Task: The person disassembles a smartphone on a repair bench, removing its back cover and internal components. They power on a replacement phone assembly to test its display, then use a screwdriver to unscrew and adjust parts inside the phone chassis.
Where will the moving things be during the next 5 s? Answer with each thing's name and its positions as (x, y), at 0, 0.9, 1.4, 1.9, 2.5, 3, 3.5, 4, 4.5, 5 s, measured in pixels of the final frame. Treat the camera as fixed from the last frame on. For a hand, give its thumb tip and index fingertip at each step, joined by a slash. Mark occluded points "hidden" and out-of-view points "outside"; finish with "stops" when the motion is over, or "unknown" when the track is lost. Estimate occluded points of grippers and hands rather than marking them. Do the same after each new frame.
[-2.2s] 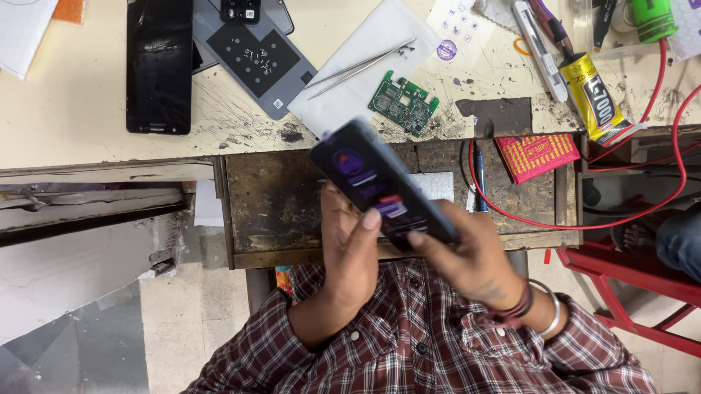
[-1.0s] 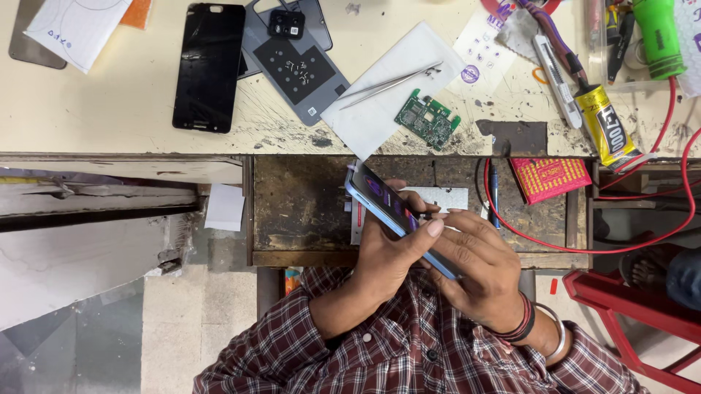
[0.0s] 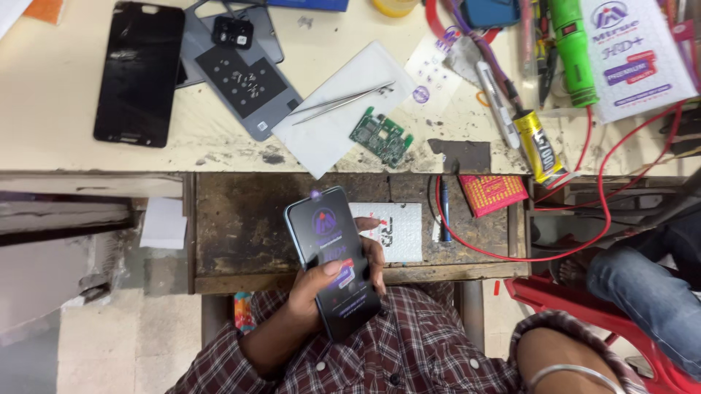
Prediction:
light blue smartphone with printed screen film: (332, 262) (354, 279) (361, 278) (351, 280) (355, 280) (391, 253) (394, 256) (391, 259) (385, 260) (380, 260)
left hand: (336, 264)/(371, 220) (345, 283)/(394, 239) (349, 278)/(400, 239) (330, 252)/(386, 243) (347, 282)/(384, 263) (398, 285)/(387, 236) (402, 291)/(390, 237) (400, 289)/(383, 241) (394, 292)/(382, 242) (389, 292)/(381, 240)
right hand: (579, 210)/(626, 155) (604, 191)/(632, 152) (580, 157)/(597, 127) (507, 25)/(513, 10) (491, 16)/outside (477, 210)/(443, 211) (456, 278)/(414, 253) (425, 281)/(419, 259) (427, 292)/(397, 258) (423, 288)/(400, 257)

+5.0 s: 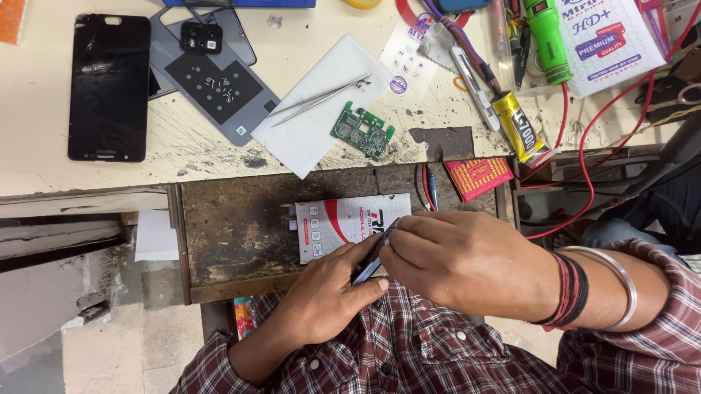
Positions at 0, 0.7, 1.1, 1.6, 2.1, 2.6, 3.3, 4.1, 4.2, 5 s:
light blue smartphone with printed screen film: (375, 253) (386, 246) (389, 245) (391, 244) (396, 241) (398, 242) (386, 277) (351, 243) (354, 244) (385, 220)
left hand: (386, 283)/(375, 232) (388, 280)/(376, 228) (390, 281)/(379, 229) (391, 281)/(372, 227) (393, 279)/(376, 230) (394, 282)/(372, 225) (394, 295)/(411, 290) (345, 255)/(380, 206) (349, 257)/(380, 208) (352, 242)/(359, 233)
right hand: (418, 277)/(392, 248) (425, 268)/(420, 237) (428, 262)/(414, 233) (431, 264)/(410, 236) (444, 253)/(425, 233) (445, 262)/(421, 236) (429, 283)/(393, 251) (393, 267)/(382, 236) (389, 272)/(377, 236) (396, 253)/(380, 233)

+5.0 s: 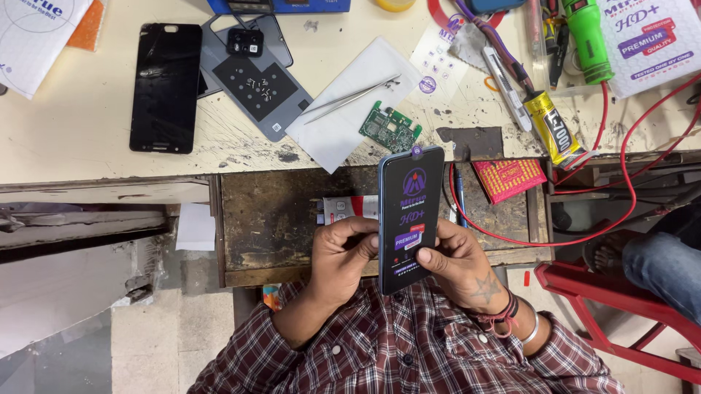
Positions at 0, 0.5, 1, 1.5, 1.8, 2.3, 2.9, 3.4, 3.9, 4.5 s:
light blue smartphone with printed screen film: (411, 220) (397, 214) (371, 225) (375, 222) (370, 210) (372, 207) (378, 209) (386, 208) (419, 206) (439, 217)
left hand: (377, 240)/(384, 232) (355, 232)/(377, 215) (352, 213)/(383, 190) (353, 209)/(396, 202) (340, 195)/(385, 188) (364, 201)/(392, 185) (386, 203)/(403, 184) (398, 209)/(419, 183) (425, 223)/(436, 179) (439, 226)/(458, 192)
right hand: (420, 253)/(406, 232) (409, 251)/(399, 233) (394, 268)/(400, 262) (392, 275)/(409, 261) (389, 270)/(400, 249) (395, 253)/(405, 256) (395, 247)/(394, 246) (402, 240)/(391, 228) (411, 228)/(400, 208) (409, 223)/(398, 214)

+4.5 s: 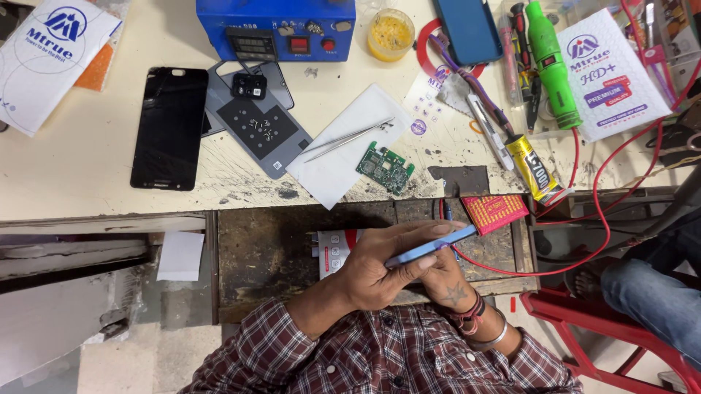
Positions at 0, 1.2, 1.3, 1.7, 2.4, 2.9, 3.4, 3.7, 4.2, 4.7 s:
light blue smartphone with printed screen film: (429, 248) (424, 278) (423, 276) (419, 264) (395, 254) (380, 245) (377, 248) (373, 249) (369, 252) (366, 252)
left hand: (431, 259)/(449, 226) (437, 282)/(444, 254) (436, 281)/(442, 256) (433, 282)/(431, 271) (399, 252)/(410, 235) (383, 240)/(399, 208) (366, 243)/(405, 222) (374, 253)/(406, 230) (369, 257)/(402, 234) (365, 259)/(398, 228)
right hand: (400, 253)/(388, 244) (446, 277)/(439, 259) (444, 274)/(436, 258) (434, 253)/(423, 236) (454, 264)/(439, 232) (416, 287)/(416, 247) (413, 290)/(415, 262) (412, 291)/(410, 268) (408, 294)/(405, 273) (404, 295)/(400, 277)

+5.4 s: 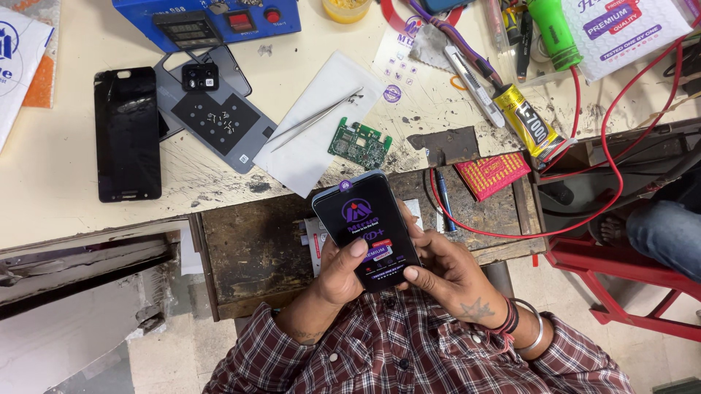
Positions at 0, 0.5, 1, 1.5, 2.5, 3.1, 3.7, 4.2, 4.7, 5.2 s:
light blue smartphone with printed screen film: (366, 232) (366, 233) (374, 234) (414, 219) (372, 247) (456, 237) (417, 240) (437, 231) (442, 226) (401, 231)
white and red mobile LCD packet: (323, 242) (323, 242) (323, 242) (323, 242) (323, 242) (369, 232) (356, 224) (367, 225) (363, 209) (363, 209)
left hand: (360, 240)/(395, 204) (365, 241)/(397, 209) (379, 244)/(399, 208) (424, 263)/(397, 190) (339, 280)/(324, 201) (355, 273)/(350, 250) (353, 264)/(326, 220) (361, 271)/(364, 263) (276, 252)/(282, 238) (355, 273)/(324, 207)
right hand: (410, 270)/(407, 252) (409, 271)/(408, 255) (408, 274)/(403, 229) (428, 262)/(406, 235) (432, 252)/(401, 240) (495, 253)/(497, 229) (477, 244)/(458, 232) (492, 243)/(476, 224) (488, 237)/(476, 218) (454, 237)/(435, 228)

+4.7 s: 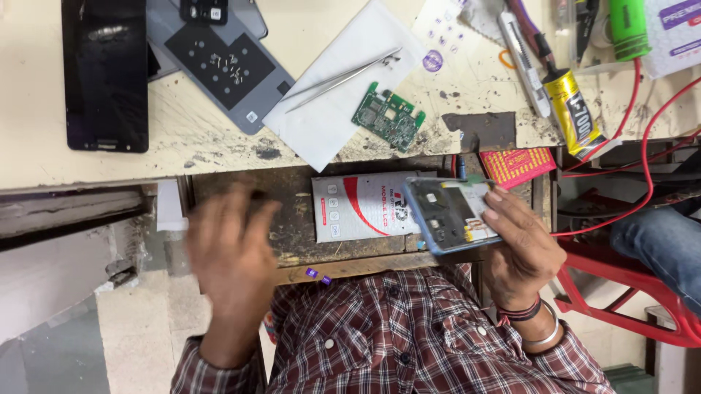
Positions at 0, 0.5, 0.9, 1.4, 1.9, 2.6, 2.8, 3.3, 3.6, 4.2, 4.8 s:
light blue smartphone with printed screen film: (455, 214) (412, 216) (377, 206) stops
red charging cable: (602, 224) (602, 224) (602, 224) (602, 224) (602, 224) (602, 224) (602, 224) (602, 224) (602, 224) (597, 208) (592, 220)
blue precision screwdriver: (461, 169) (461, 169) (461, 169) (461, 169) (461, 169) (461, 169) (467, 182) (464, 173) (461, 188) stops
left hand: (267, 220)/(275, 206) (350, 251)/(323, 178) (349, 260)/(321, 173) (347, 257)/(326, 179) (342, 262)/(323, 191) (331, 266)/(311, 194) (333, 261)/(311, 188) (332, 254)/(313, 184) (334, 252)/(313, 181) (330, 255)/(310, 186) (329, 259)/(308, 187)
right hand: (492, 229)/(485, 208) (458, 225)/(441, 214) (426, 222)/(396, 204) (412, 239)/(417, 174) (444, 233)/(454, 188) (458, 217)/(468, 188) (459, 209)/(473, 190) (435, 206)/(455, 190) (433, 188)/(443, 177) (459, 209)/(449, 195) (448, 215)/(445, 198)

